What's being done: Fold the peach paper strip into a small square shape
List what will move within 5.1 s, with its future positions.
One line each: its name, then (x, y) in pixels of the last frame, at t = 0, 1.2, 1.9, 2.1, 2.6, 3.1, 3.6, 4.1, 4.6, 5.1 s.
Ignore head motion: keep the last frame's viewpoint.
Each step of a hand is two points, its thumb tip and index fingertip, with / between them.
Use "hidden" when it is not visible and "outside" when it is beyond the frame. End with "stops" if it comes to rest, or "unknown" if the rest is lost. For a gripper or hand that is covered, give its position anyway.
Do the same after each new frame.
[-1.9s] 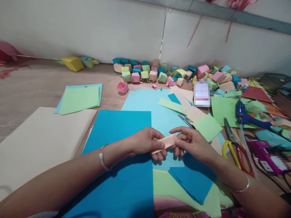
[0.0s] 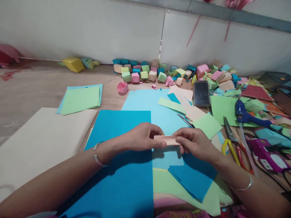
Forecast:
folded peach paper: (166, 141) (169, 147) (167, 135) (173, 138) (166, 143) (166, 139) (166, 140) (166, 137) (163, 135) (167, 136)
left hand: (167, 147)/(164, 145) (167, 147)/(159, 160) (169, 133)/(170, 135) (175, 142)/(174, 144) (165, 138)/(166, 137) (160, 137)/(167, 137) (168, 137)/(168, 132) (166, 139)/(166, 129) (165, 124)/(167, 130) (162, 141)/(165, 137)
right hand: (175, 139)/(171, 142) (176, 148)/(173, 156) (169, 139)/(166, 149) (166, 144)/(165, 160) (174, 138)/(171, 133) (176, 140)/(172, 139) (174, 143)/(168, 139) (176, 137)/(173, 136) (177, 134)/(175, 136) (175, 137)/(173, 131)

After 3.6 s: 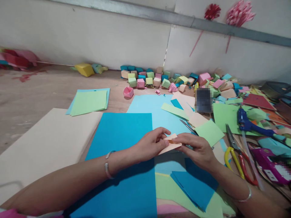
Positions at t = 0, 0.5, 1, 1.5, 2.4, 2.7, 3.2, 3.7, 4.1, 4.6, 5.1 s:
folded peach paper: (169, 144) (169, 142) (167, 139) (171, 140) (177, 147) (173, 141) (175, 138) (171, 142) (171, 149) (172, 135) (167, 144)
left hand: (171, 141)/(171, 136) (169, 143)/(170, 134) (169, 128)/(171, 134) (166, 145)/(168, 141) (164, 149)/(171, 152) (168, 141)/(167, 143) (165, 138)/(171, 136) (170, 140)/(171, 140) (172, 146)/(171, 150) (173, 137)/(169, 121) (170, 142)/(172, 128)
right hand: (177, 148)/(172, 143) (179, 141)/(176, 141) (180, 139)/(179, 141) (178, 142)/(177, 136) (181, 150)/(177, 149) (175, 144)/(173, 140) (187, 135)/(179, 135) (177, 139)/(174, 143) (176, 147)/(180, 159) (179, 132)/(178, 143) (171, 149)/(174, 143)

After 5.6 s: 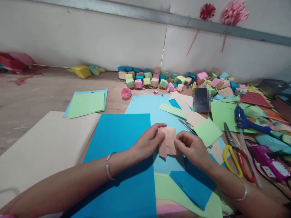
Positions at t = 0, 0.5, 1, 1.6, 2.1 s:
left hand: (168, 134)/(167, 127) (161, 138)/(160, 121) stops
right hand: (174, 141)/(177, 145) (179, 137)/(178, 123) (210, 118)/(205, 115) (214, 117)/(208, 108) (194, 124)/(188, 115)

